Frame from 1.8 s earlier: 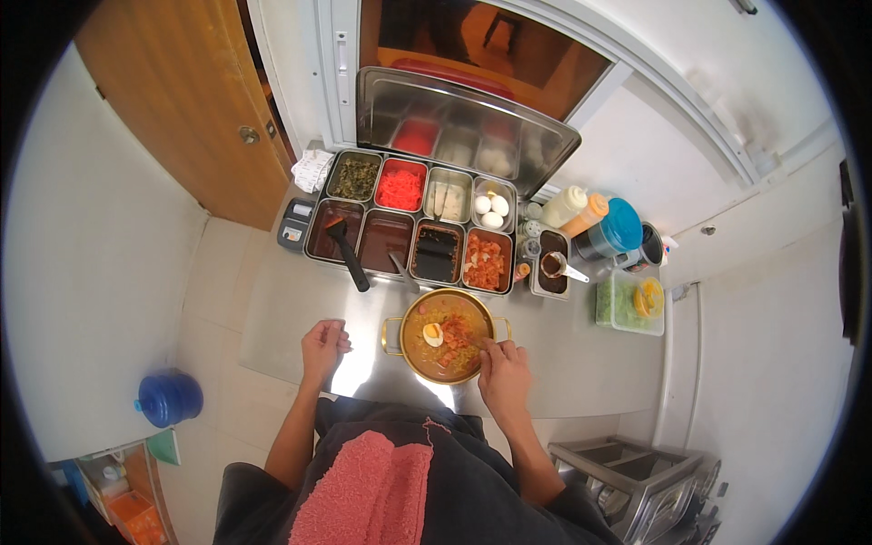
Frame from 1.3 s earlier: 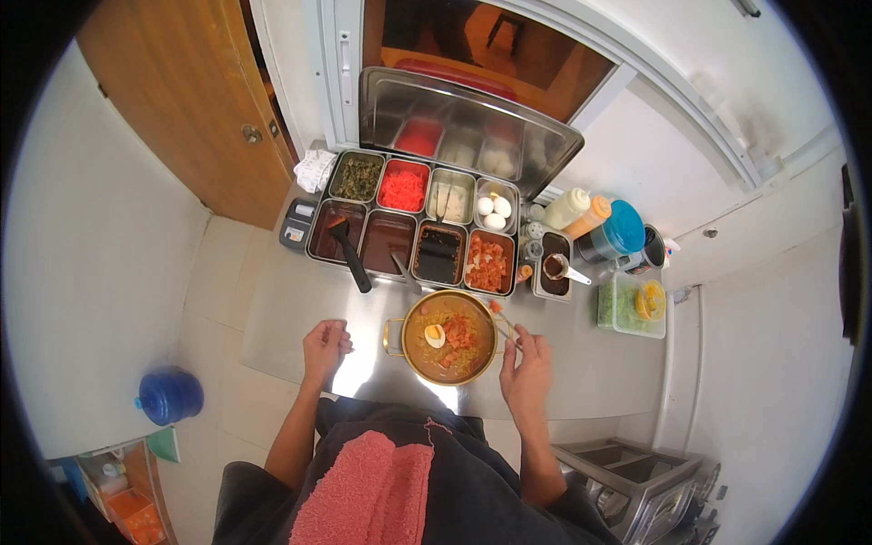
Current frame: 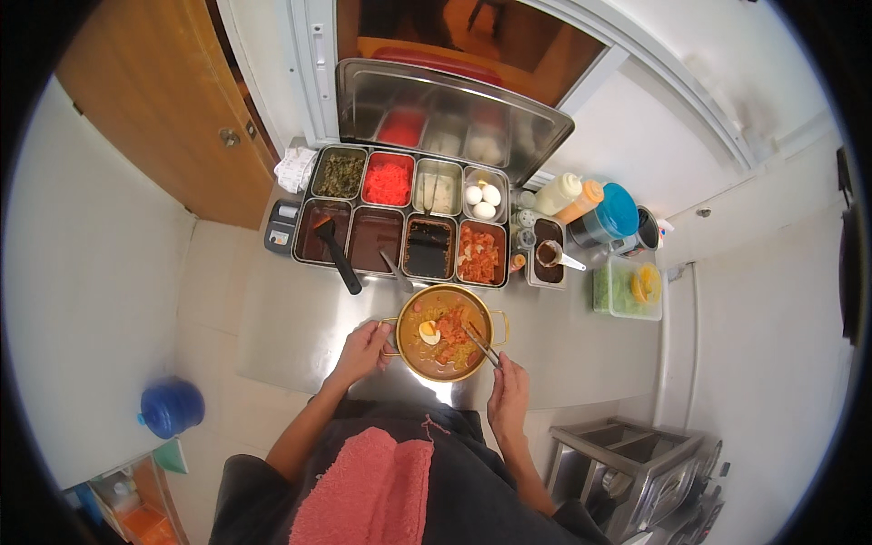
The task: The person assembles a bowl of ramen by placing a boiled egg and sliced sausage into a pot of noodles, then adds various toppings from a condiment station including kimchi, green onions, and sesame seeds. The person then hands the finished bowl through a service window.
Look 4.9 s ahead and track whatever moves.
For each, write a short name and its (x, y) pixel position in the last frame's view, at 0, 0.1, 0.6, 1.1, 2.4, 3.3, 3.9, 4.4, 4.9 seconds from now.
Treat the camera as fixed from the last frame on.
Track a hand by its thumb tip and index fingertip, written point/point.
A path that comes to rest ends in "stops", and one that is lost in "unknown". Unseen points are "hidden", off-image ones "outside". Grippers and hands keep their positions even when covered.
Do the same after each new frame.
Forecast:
small metal tongs: (482, 346) (487, 342) (520, 273) (499, 276) hidden hidden hidden hidden hidden
small metal tongs: (429, 196) (429, 196) (429, 196) (429, 196) (430, 194) (466, 205) (474, 203) (483, 203) (488, 201)
left hand: (386, 326)/(393, 332) (386, 326)/(392, 333) (379, 328)/(385, 332) (365, 332)/(376, 340) (327, 353)/(341, 358) (392, 199)/(391, 196) (423, 176)/(421, 173) stops
right hand: (497, 372)/(501, 354) (500, 370)/(506, 351) (527, 306)/(540, 282) (510, 314)/(515, 288) (429, 213)/(432, 205) (473, 227)/(485, 232) (482, 232)/(493, 237) (486, 232)/(498, 238) (496, 232)/(508, 237)

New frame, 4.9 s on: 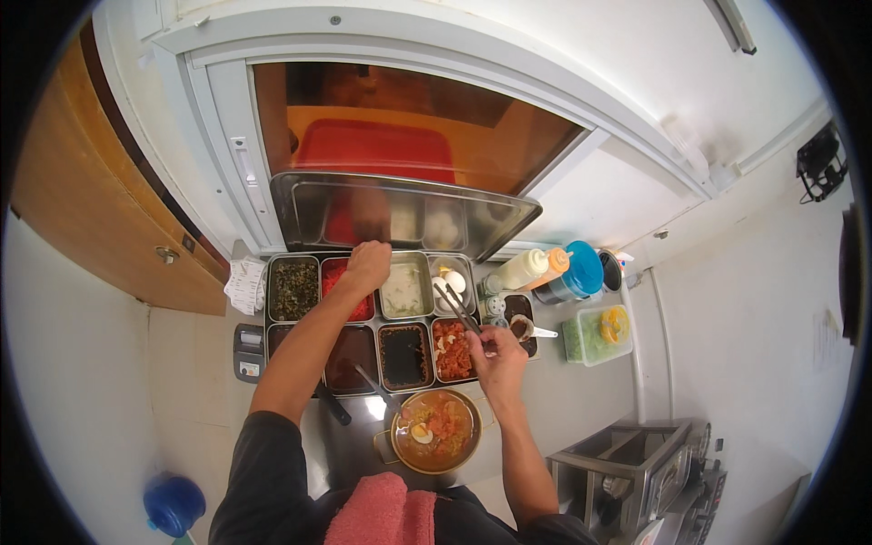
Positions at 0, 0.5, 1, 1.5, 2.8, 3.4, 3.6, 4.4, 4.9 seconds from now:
small metal tongs: (459, 308) (516, 327) (668, 326) (665, 298) (658, 284) (656, 288) stops
small rectangular steel pan: (405, 285) (438, 287) (574, 297) (609, 250) (613, 247) (622, 262) (623, 265) (655, 249) (637, 243)
left hand: (379, 261)/(380, 259) (400, 261)/(398, 254) (540, 266)/(530, 260) (587, 225)/(579, 219) (603, 216)/(598, 216) (617, 235)/(615, 234) (623, 245)/(626, 240) (635, 252)/(642, 249) (608, 219)/(604, 215)
right hand: (470, 335)/(483, 337) (514, 349)/(525, 351) (656, 342)/(657, 347) (657, 312)/(657, 318) (648, 296)/(649, 299) (645, 298)/(647, 302) (645, 298)/(646, 301) (640, 294)/(644, 296) (638, 291)/(641, 292)

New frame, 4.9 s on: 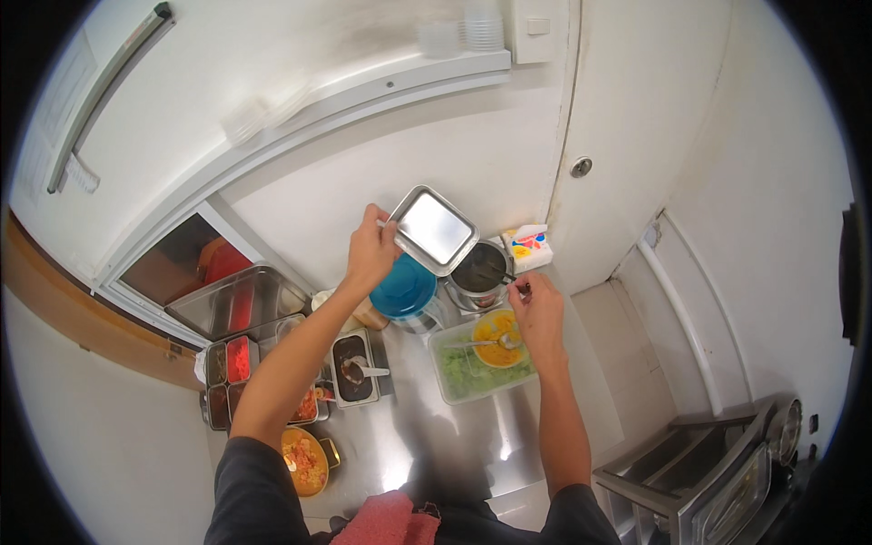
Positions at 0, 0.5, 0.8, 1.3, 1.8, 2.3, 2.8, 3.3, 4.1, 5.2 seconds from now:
small rectangular steel pan: (433, 230) (262, 332) (238, 345) (267, 352) stops
metal spoon: hidden hidden hidden hidden (250, 424) (250, 424) (250, 424) (258, 422) (237, 411) (490, 283)
left hand: (392, 221)/(387, 220) (235, 316)/(235, 311) (220, 326)/(220, 321) (258, 331)/(262, 324) (186, 421)/(189, 416) (225, 475)/(223, 473) stops
right hand: (511, 286)/(519, 284) (499, 274)/(503, 255) (521, 301)/(526, 278) (530, 439)/(544, 422) (260, 403)/(257, 389) (278, 393)/(278, 382) (275, 426)/(282, 419) (267, 429)/(276, 422) (264, 444)/(266, 435) (503, 308)/(515, 299)

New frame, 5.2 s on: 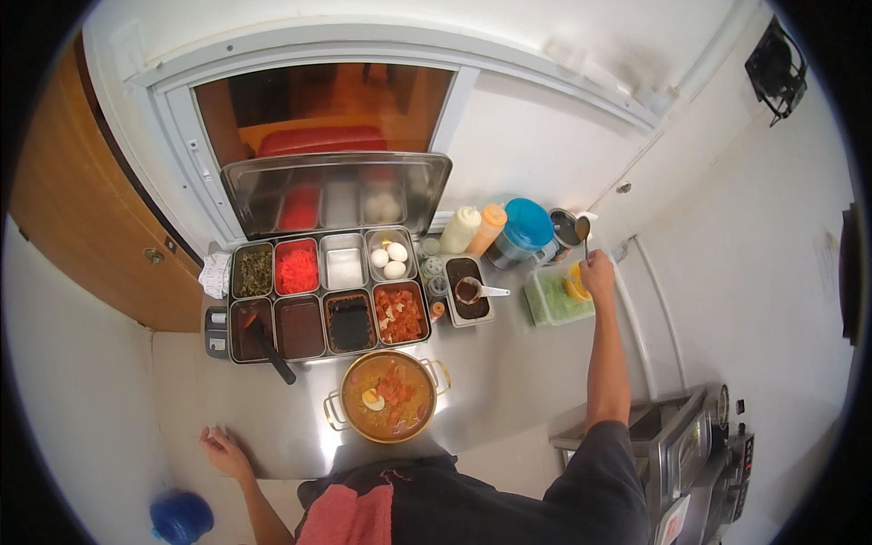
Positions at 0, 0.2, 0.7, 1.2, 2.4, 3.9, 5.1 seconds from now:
black-handled sauce brush: (272, 353) (272, 353) (272, 353) (278, 344) (283, 362) (569, 242) hidden
left hand: (213, 430)/(208, 427) (214, 433)/(206, 430) (217, 433)/(212, 430) (218, 430)/(214, 429) (218, 429)/(214, 427) (213, 435)/(205, 432) (323, 403)/(327, 404)
right hand: (583, 260)/(590, 256) (583, 247)/(588, 242) (330, 333)/(334, 318) (299, 369)/(298, 345) (311, 390)/(305, 367) (569, 244)/(577, 233) (319, 285)/(311, 278)

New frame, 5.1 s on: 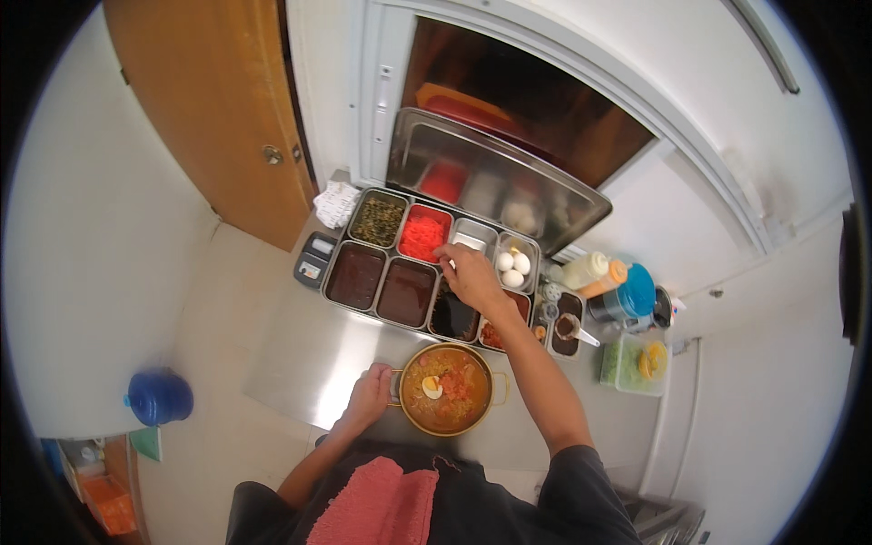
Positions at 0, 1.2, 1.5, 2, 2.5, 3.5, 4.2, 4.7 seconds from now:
left hand: (388, 371)/(389, 372) (286, 367)/(292, 368) (287, 367)/(290, 368) stops
right hand: (445, 262)/(439, 252) (394, 221)/(391, 218) (385, 215)/(384, 208) (404, 378)/(398, 369) (409, 360)/(404, 350) (397, 237)/(387, 230) (387, 222)/(388, 211) (417, 375)/(414, 365)

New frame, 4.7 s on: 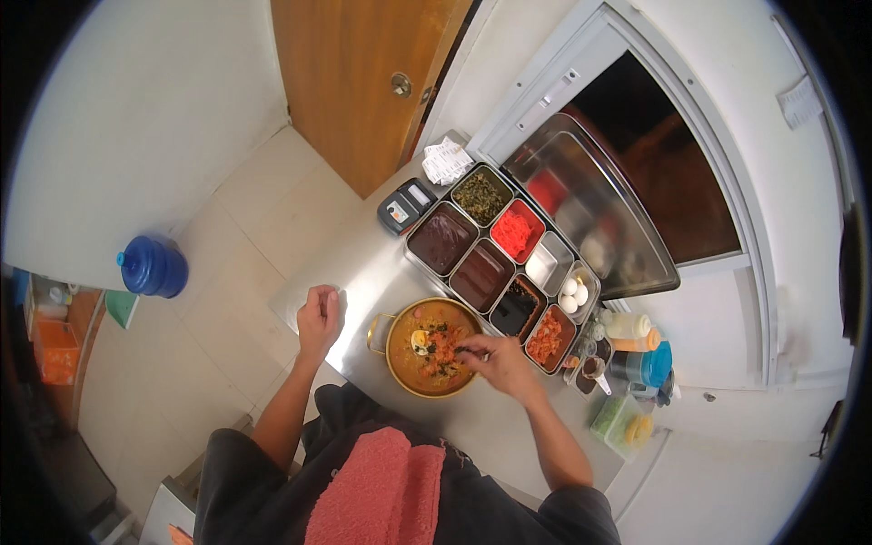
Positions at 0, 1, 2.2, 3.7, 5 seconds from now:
sesame seed shaker: hidden hidden (599, 317) (476, 360) (607, 340)
right hand: (463, 357)/(462, 347) (470, 347)/(469, 333) (592, 313)/(607, 326) (467, 380)/(478, 343) (614, 333)/(627, 341)

